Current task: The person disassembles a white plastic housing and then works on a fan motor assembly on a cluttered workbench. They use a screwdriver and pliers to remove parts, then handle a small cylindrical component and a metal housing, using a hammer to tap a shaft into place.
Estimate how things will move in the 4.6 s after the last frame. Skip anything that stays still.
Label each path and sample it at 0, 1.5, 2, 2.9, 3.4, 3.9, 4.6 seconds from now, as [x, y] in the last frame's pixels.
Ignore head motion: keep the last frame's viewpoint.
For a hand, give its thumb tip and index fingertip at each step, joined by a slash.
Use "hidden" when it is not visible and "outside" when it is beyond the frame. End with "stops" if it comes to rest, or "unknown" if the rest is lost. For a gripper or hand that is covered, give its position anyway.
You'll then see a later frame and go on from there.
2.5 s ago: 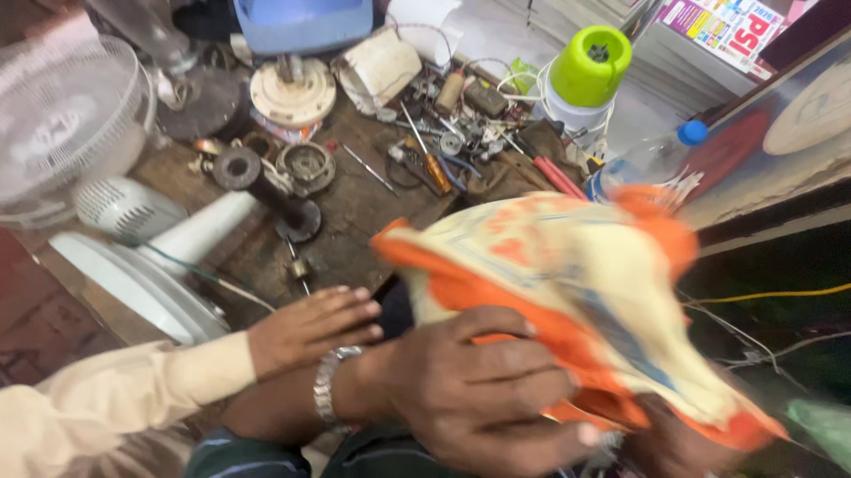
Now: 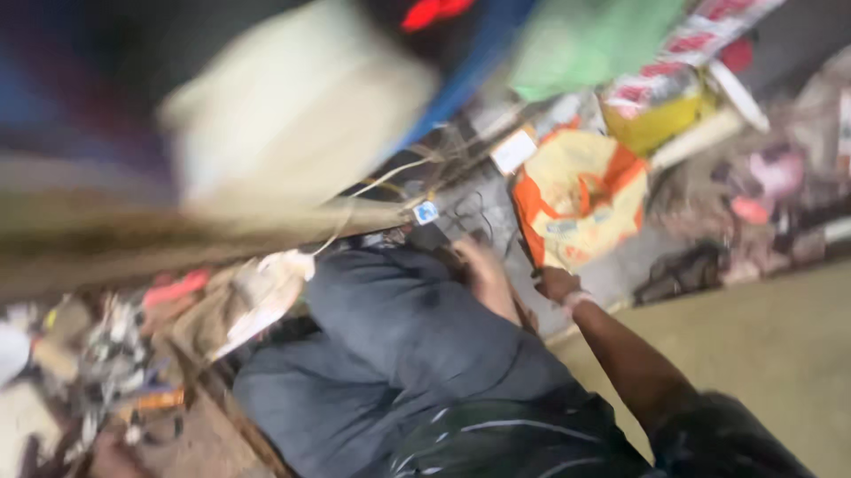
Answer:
wooden-handled ball-peen hammer: hidden [157, 323] [157, 323] [157, 323] [157, 323] [157, 323] [175, 308]
left hand: [121, 434]/[24, 456] outside outside outside outside outside outside
right hand: [524, 285]/[520, 268] [270, 401]/[259, 404] [280, 391]/[268, 393] [153, 389]/[197, 416] [213, 250]/[196, 248] [207, 379]/[190, 374] [213, 280]/[194, 260]

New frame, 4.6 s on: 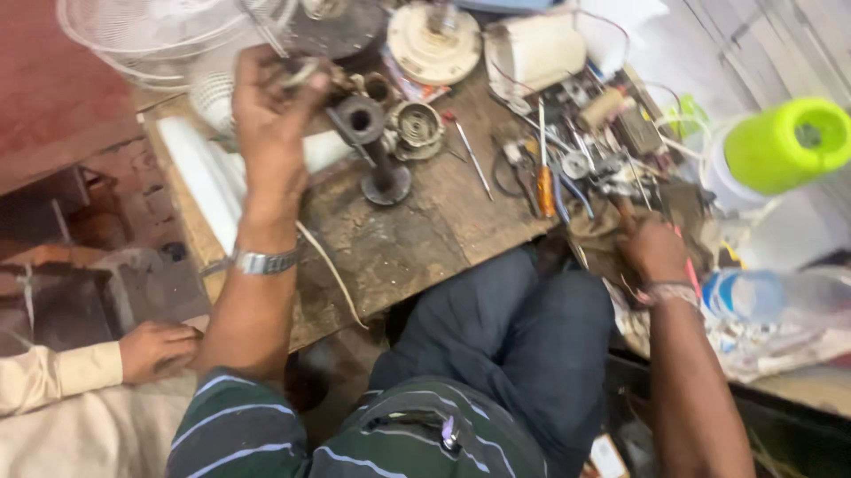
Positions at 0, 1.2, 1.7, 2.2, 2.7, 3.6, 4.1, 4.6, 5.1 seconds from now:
fan rotor with steel shaft: [303, 77] [336, 118] [351, 131] [357, 134] [362, 140] [411, 195] [480, 219] [482, 223] [481, 226]
wooden-handled ball-peen hammer: [629, 223] [465, 104] [517, 95] [438, 107] [344, 118] [640, 228] [633, 238] stops
left hand: [320, 79]/[283, 45] [349, 120]/[334, 92] [369, 146]/[341, 102] [376, 163]/[357, 119] [377, 165]/[361, 119] [422, 219]/[434, 186] [473, 229]/[505, 194] [474, 234]/[498, 213] [475, 237]/[502, 206]
right hand: [615, 230]/[636, 217] [498, 157]/[509, 77] [525, 153]/[543, 81] [475, 165]/[473, 98] [411, 154]/[378, 102] [640, 253]/[634, 228] [572, 231]/[512, 233] [583, 224]/[502, 232] [560, 231]/[503, 233]

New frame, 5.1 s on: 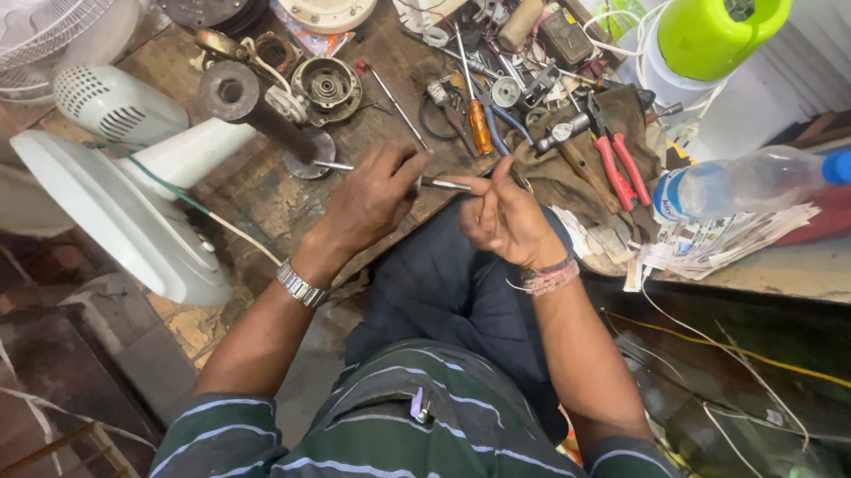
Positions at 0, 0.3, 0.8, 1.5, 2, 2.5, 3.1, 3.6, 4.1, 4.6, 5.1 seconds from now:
fan rotor with steel shaft: [412, 179] [424, 193] [433, 194] [426, 198] [430, 190] [405, 208] [391, 189] [415, 181] [419, 183] [422, 170] [422, 170]
left hand: [410, 192]/[427, 153] [425, 218]/[428, 134] [406, 201]/[405, 186] [407, 201]/[406, 192] [378, 187]/[379, 177] [394, 196]/[392, 182] [384, 179]/[396, 186] [409, 177]/[411, 174] [425, 174]/[429, 178] [399, 168]/[397, 172] [452, 125]/[460, 118]
right hand: [496, 167]/[442, 181] [449, 197]/[444, 183] [455, 193]/[451, 195] [442, 203]/[441, 191] [448, 194]/[450, 185] [412, 210]/[407, 222] [424, 195]/[426, 190] [430, 190]/[434, 177] [434, 180]/[433, 168] [445, 182]/[453, 140] [369, 254]/[351, 228]

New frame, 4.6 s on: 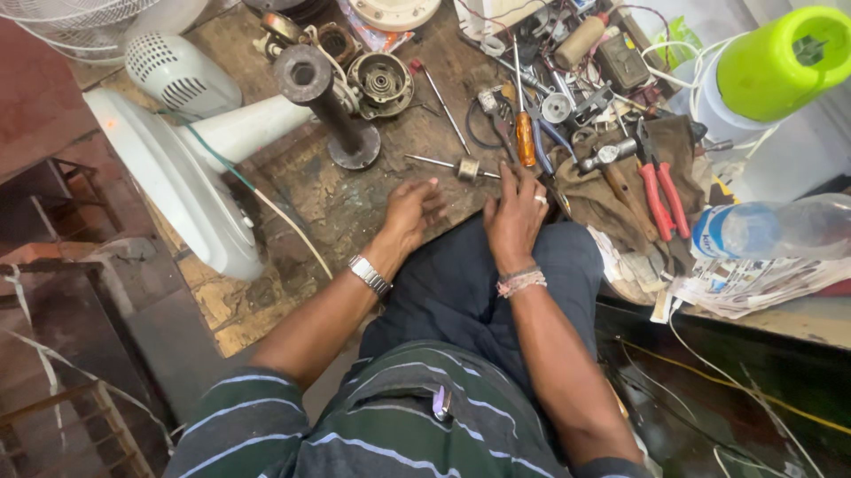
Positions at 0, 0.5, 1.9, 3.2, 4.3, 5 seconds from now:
left hand: [437, 170]/[434, 173] [500, 134]/[508, 128] [442, 250]/[424, 200] [441, 248]/[415, 200] [441, 251]/[418, 202] [438, 261]/[421, 217]
right hand: [484, 189]/[499, 148] [405, 250]/[388, 222] [600, 230]/[618, 196] [609, 237]/[624, 208] [504, 183]/[515, 181] [480, 163]/[494, 157]

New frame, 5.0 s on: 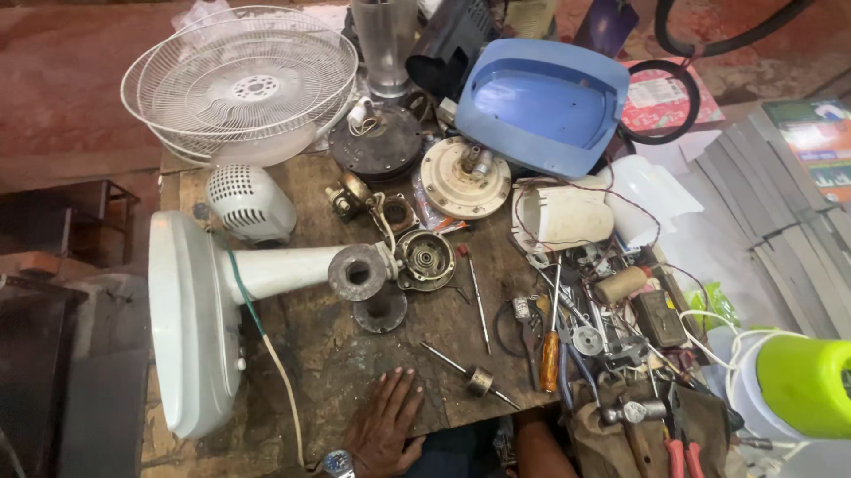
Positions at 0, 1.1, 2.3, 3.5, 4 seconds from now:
small cardboard box with brown flap lid: hidden [540, 409] [394, 393] [384, 410] [384, 408]
left hand: [422, 442]/[419, 387] [432, 427]/[427, 371] [373, 379]/[380, 346] [371, 381]/[373, 350] [370, 407]/[376, 389]
right hand: [495, 343]/[510, 339] [510, 395]/[536, 382] [434, 376]/[456, 374] [394, 393]/[404, 389] [407, 400]/[409, 376]

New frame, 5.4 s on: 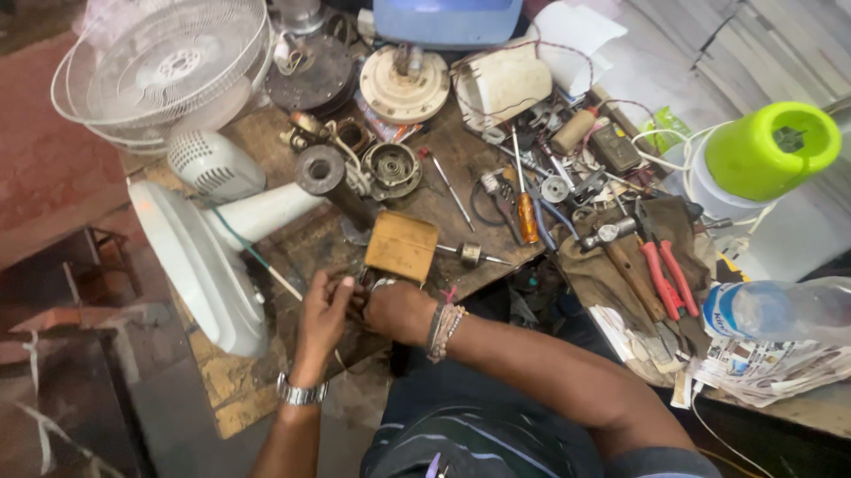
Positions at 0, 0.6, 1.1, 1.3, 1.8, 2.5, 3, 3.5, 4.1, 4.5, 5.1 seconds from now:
fan rotor with steel shaft: [469, 254] [469, 254] [469, 254] [469, 254] [469, 254] [469, 254] [469, 254] [469, 254] [473, 254] [482, 224] [493, 233]
small clear plastic parts packet: hidden [397, 284] [406, 268] [410, 263] [409, 261] [388, 268] [391, 268] [385, 269] [377, 270] stops
handful of small metal bushings: hidden hidden hidden hidden hidden hidden hidden hidden [525, 231] [570, 232] [533, 224]
left hand: [353, 272]/[351, 260] [410, 308]/[389, 257] [409, 292]/[388, 254] [398, 297]/[380, 254] [409, 301]/[394, 233] [358, 285]/[353, 240] [357, 279]/[356, 248] [394, 300]/[366, 249] [482, 265]/[495, 243] [492, 238]/[491, 194] [497, 255]/[497, 209]
right hand: [370, 317]/[383, 315] [403, 285]/[405, 285] [410, 264]/[418, 260] [413, 257]/[415, 255] [411, 255]/[408, 257] [408, 258]/[388, 252] [427, 260]/[406, 255] [382, 274]/[379, 266] [520, 207]/[505, 202] [561, 205]/[557, 190] [517, 222]/[512, 210]

